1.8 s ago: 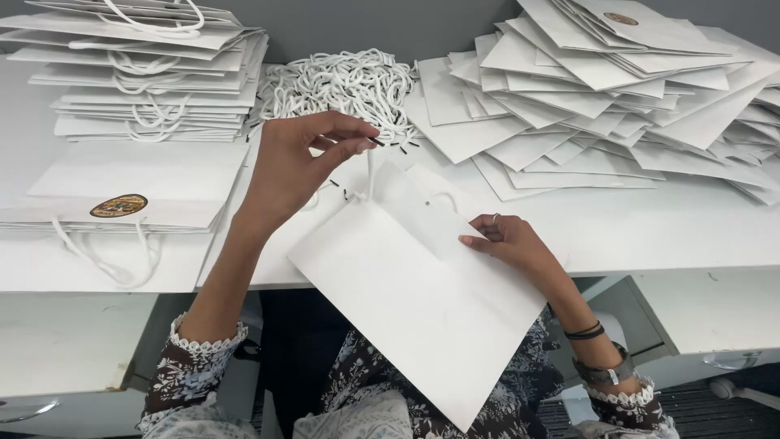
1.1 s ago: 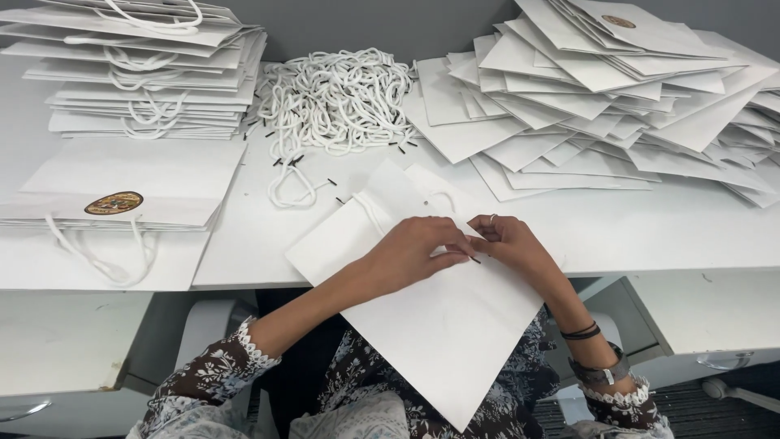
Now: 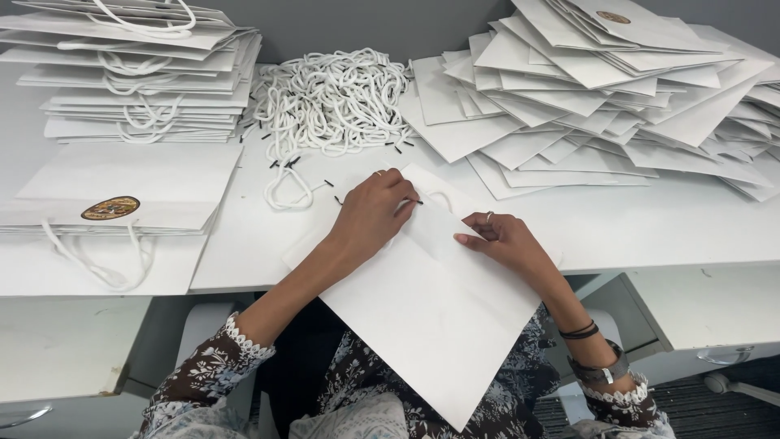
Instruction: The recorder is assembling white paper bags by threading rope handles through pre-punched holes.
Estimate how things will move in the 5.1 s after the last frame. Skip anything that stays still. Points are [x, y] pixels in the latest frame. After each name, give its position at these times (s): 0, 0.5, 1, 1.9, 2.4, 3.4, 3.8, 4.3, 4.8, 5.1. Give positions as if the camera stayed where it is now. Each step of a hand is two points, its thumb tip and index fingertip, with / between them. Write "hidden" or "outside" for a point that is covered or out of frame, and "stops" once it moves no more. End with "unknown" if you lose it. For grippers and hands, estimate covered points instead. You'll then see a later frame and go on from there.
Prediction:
white rope handle with black tips: [388, 244] [398, 222] [409, 199] [373, 253] [371, 270] [363, 282] [363, 286] [361, 283] [365, 273] [372, 270]
left hand: [410, 205]/[410, 201] [412, 212]/[410, 206] [415, 211]/[417, 193] [413, 215]/[417, 202] [415, 210]/[417, 207] [397, 225]/[400, 219] [397, 229]/[397, 224] [399, 226]/[399, 220] [392, 213]/[404, 213] [399, 196]/[397, 188]
right hand: [459, 239]/[470, 228] [457, 238]/[466, 225] [457, 238]/[465, 228] [454, 242]/[462, 227] [451, 243]/[457, 230] [445, 254]/[444, 243] stops

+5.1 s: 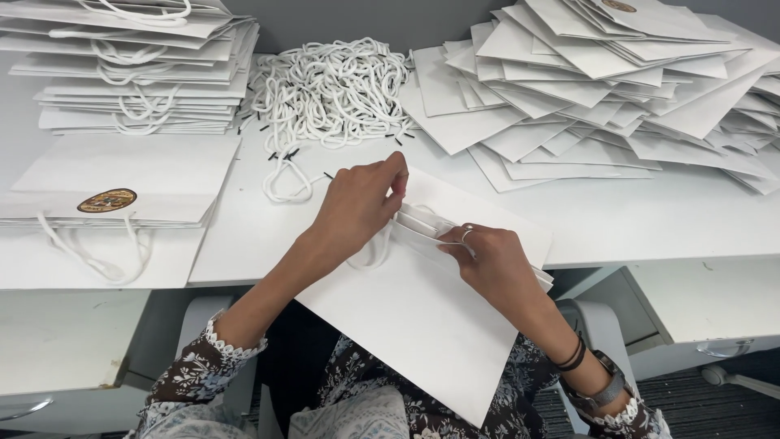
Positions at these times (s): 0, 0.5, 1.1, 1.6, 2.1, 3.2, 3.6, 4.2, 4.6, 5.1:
white paper bag with round logo: [422, 288] [421, 287] [420, 285] [416, 286] [414, 279] [412, 277] [410, 279] [416, 268] [411, 264] [410, 265]
white rope handle with black tips: [369, 266] [370, 261] [385, 253] [383, 235] [365, 246] [388, 250] [438, 237] [427, 229] stops
left hand: [397, 191]/[395, 183] [421, 208]/[421, 193] [391, 232]/[386, 232] [368, 231]/[368, 226] [334, 179]/[324, 179] [421, 230]/[430, 220] [451, 249]/[455, 244] [454, 244]/[454, 237] [453, 247]/[452, 238] [445, 243]/[448, 235]
right hand: [446, 248]/[440, 237] [449, 243]/[449, 231] [450, 236]/[458, 226] [453, 234]/[459, 228] [453, 231]/[463, 219] [461, 227]/[457, 223] [471, 227]/[456, 226] [479, 247]/[452, 219] [488, 268]/[456, 241] [481, 264]/[457, 245]

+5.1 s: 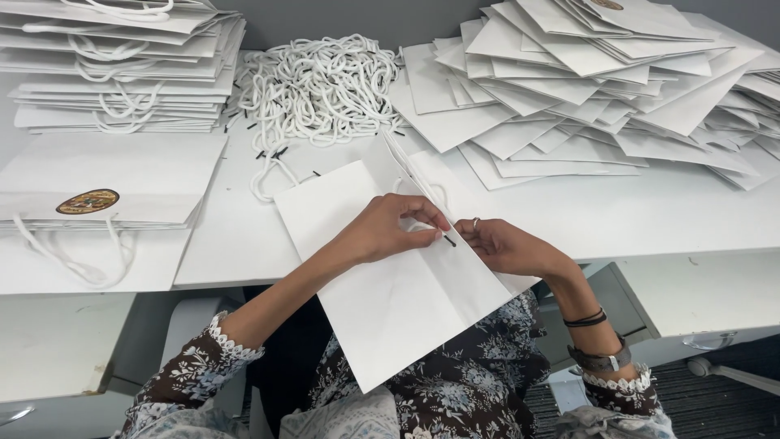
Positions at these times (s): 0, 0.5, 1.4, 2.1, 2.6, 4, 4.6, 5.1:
white rope handle with black tips: [414, 224] [420, 230] [422, 233] [426, 235] [426, 237] [424, 248] stops
left hand: [438, 239]/[440, 230] [445, 249]/[441, 241] [451, 249]/[441, 238] [451, 252]/[449, 234] [447, 254]/[446, 233] [435, 269]/[429, 260] [419, 261]/[420, 262] [407, 262]/[414, 264]
right hand: [473, 259]/[449, 241] [461, 260]/[444, 241] [475, 253]/[453, 241] [466, 245]/[462, 250] [459, 235]/[460, 239] [457, 233]/[452, 242] [445, 246]/[462, 253] [448, 250]/[448, 247]

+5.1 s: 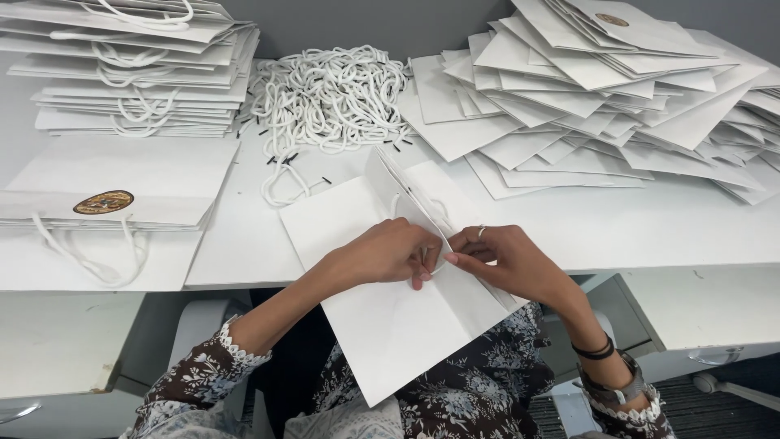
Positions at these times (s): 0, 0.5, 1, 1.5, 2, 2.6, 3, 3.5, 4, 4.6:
white paper bag with round logo: [407, 271] [421, 261] [413, 259] [411, 258] [415, 258] [412, 257] [410, 258] [443, 232] [449, 196] [215, 121]
white rope handle with black tips: [429, 256] [385, 237] [385, 213] [396, 199] [393, 226] [361, 246] [359, 244] [382, 220] [399, 244] [249, 163]
left hand: [411, 270]/[418, 272] [382, 254]/[379, 243] [385, 223]/[393, 214] [401, 204]/[417, 176] [391, 235]/[397, 224] [356, 263]/[363, 244] [355, 262]/[362, 243] [403, 246]/[400, 215] [371, 226]/[432, 183] [180, 124]/[231, 117]
right hand: [452, 259]/[452, 256] [458, 264]/[448, 231] [443, 252]/[434, 237] [445, 238]/[435, 209] [427, 277]/[417, 251] [383, 348]/[389, 266] [404, 355]/[384, 270] [488, 280]/[435, 236] [489, 267]/[481, 238] [468, 258]/[452, 219]

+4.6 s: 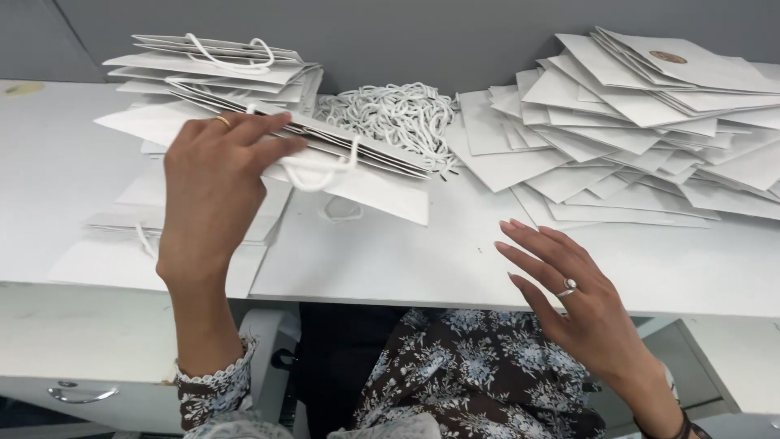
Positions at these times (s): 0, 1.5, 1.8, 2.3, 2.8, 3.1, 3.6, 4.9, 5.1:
white paper bag with round logo: [286, 149] [206, 206] [200, 201] stops
white rope handle with black tips: [311, 185] [205, 195] [217, 185] [185, 232] [182, 231] [181, 234] [174, 231] stops
white paper bag with round logo: [678, 61] [678, 61] [678, 61] [678, 61] [678, 61] [678, 61] [678, 61] [695, 53] [658, 65]
white paper bag with round logo: hidden hidden hidden hidden hidden hidden hidden [625, 95] [573, 108]
left hand: [253, 146]/[295, 140] [171, 228]/[159, 201] [207, 213]/[203, 169] [307, 207]/[291, 171] [324, 207]/[312, 167] [304, 209]/[311, 172] [400, 235]/[416, 196] [548, 148]/[585, 118] [504, 173]/[525, 139]
right hand: [511, 283]/[497, 244] [399, 250]/[391, 234] [401, 250]/[393, 234] [401, 251]/[391, 235] [400, 251]/[391, 234] [399, 250]/[391, 234] [434, 247]/[424, 234] [585, 213]/[576, 206] [611, 214]/[604, 206]

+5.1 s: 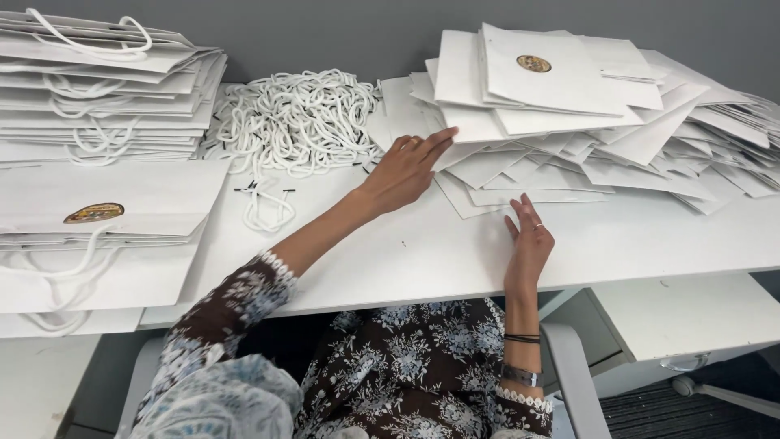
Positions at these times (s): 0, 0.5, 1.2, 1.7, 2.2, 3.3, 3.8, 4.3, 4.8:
white paper bag with round logo: [548, 71] [444, 131] [424, 157] [565, 107] [644, 110] [665, 119] [540, 155] [459, 199] [448, 268]
white paper bag with round logo: [485, 110] [362, 116] [526, 141] [526, 141] [465, 135] [450, 79] [436, 81] stops
left hand: [429, 175]/[445, 141] [379, 158]/[376, 130] [375, 148]/[370, 127] [366, 157]/[358, 135] [437, 189]/[421, 143] [441, 141]/[436, 106] [384, 159]/[387, 162] [350, 157]/[355, 160] [354, 178]/[352, 192]
right hand: [526, 208]/[520, 200] [548, 201]/[536, 195] [464, 198]/[461, 204] [606, 180]/[598, 171] [650, 197]/[646, 187] [664, 204]/[653, 193] [614, 210]/[599, 201] [540, 219]/[550, 226] [550, 273]/[548, 266]

